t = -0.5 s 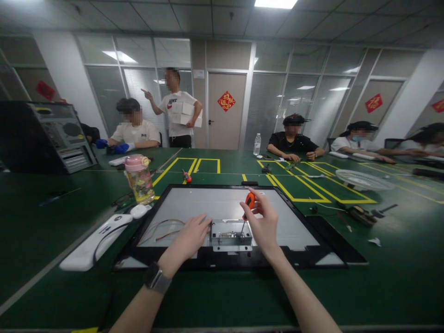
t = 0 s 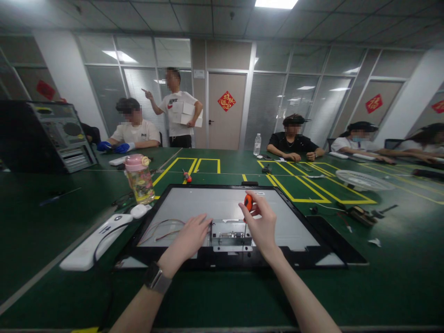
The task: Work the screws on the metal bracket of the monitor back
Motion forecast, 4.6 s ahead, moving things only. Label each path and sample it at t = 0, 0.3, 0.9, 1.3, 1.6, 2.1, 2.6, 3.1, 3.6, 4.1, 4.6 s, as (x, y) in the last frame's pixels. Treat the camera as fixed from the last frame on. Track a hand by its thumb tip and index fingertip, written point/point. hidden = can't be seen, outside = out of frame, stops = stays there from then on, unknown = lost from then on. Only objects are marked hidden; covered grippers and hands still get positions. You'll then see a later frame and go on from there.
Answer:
orange and black screwdriver: (247, 213) (247, 213) (247, 214) (246, 214) (250, 214) (247, 215) (251, 215) (254, 220) (252, 218) (252, 217) (248, 215)
right hand: (243, 203)/(244, 193) (244, 203)/(245, 193) (246, 203)/(246, 195) (241, 206)/(240, 197) (247, 203)/(249, 194) (243, 205)/(245, 199) (258, 196)/(254, 200) (259, 191)/(256, 207) (248, 195)/(251, 206) (253, 194)/(253, 206) (249, 197)/(247, 206)

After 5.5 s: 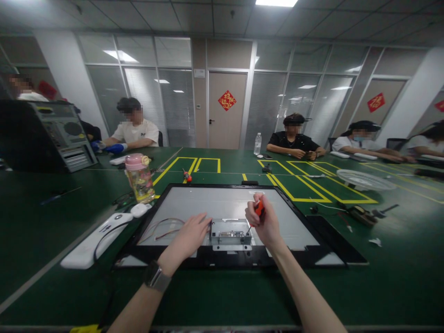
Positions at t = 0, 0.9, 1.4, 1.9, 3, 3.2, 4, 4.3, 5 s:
orange and black screwdriver: (255, 216) (247, 214) stops
right hand: (260, 195)/(257, 206) (249, 197)/(243, 199) (249, 198)/(241, 197) (253, 197)/(245, 197) (252, 199)/(245, 195) (254, 199)/(244, 194) (249, 200)/(247, 200) (254, 196)/(248, 195) (247, 201)/(246, 197)

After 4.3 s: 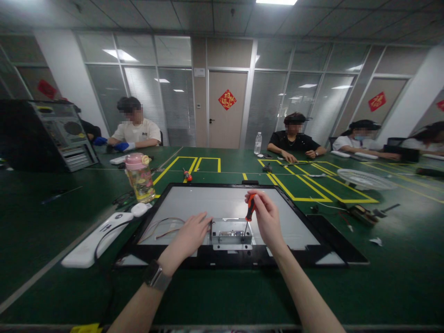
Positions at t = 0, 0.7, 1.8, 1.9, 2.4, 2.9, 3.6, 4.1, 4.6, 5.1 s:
right hand: (254, 195)/(248, 194) (246, 200)/(246, 196) (256, 195)/(249, 192) (257, 196)/(249, 194) (255, 197)/(245, 191) (253, 199)/(246, 194) (247, 201)/(245, 199) (249, 200)/(246, 197) (256, 197)/(249, 191) (250, 198)/(248, 194)

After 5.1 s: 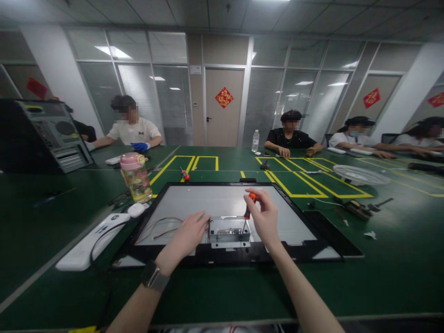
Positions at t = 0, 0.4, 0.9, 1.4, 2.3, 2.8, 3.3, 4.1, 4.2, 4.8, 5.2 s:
left hand: (205, 226)/(210, 218) (204, 226)/(209, 218) (204, 226)/(210, 218) (205, 226)/(210, 218) (209, 224)/(214, 216) (212, 239)/(214, 216) stops

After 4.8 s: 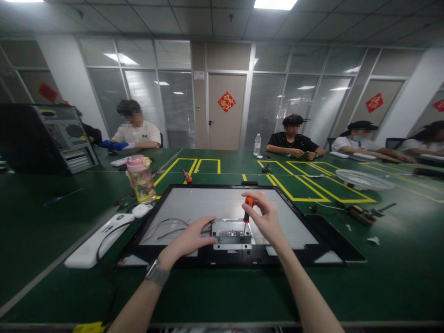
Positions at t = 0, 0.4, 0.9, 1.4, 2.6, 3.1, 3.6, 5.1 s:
orange and black screwdriver: (247, 216) (246, 217) (241, 212) (236, 216) (232, 219) stops
right hand: (245, 203)/(241, 197) (246, 204)/(240, 195) (249, 197)/(251, 189) (239, 203)/(241, 196) (238, 205)/(233, 203) (237, 207)/(231, 198) (238, 210)/(230, 197) (236, 204)/(237, 197)

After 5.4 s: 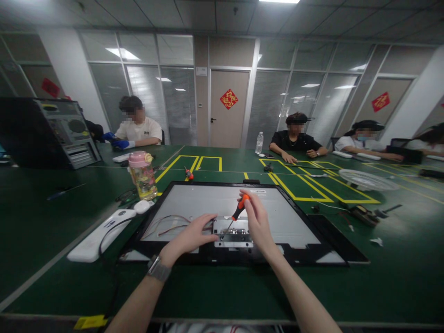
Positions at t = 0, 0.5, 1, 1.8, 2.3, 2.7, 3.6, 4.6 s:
right hand: (245, 199)/(239, 193) (246, 202)/(238, 190) (237, 206)/(241, 207) (245, 201)/(239, 192) (241, 204)/(236, 195) (243, 203)/(237, 192) (241, 206)/(235, 193) (240, 204)/(237, 205)

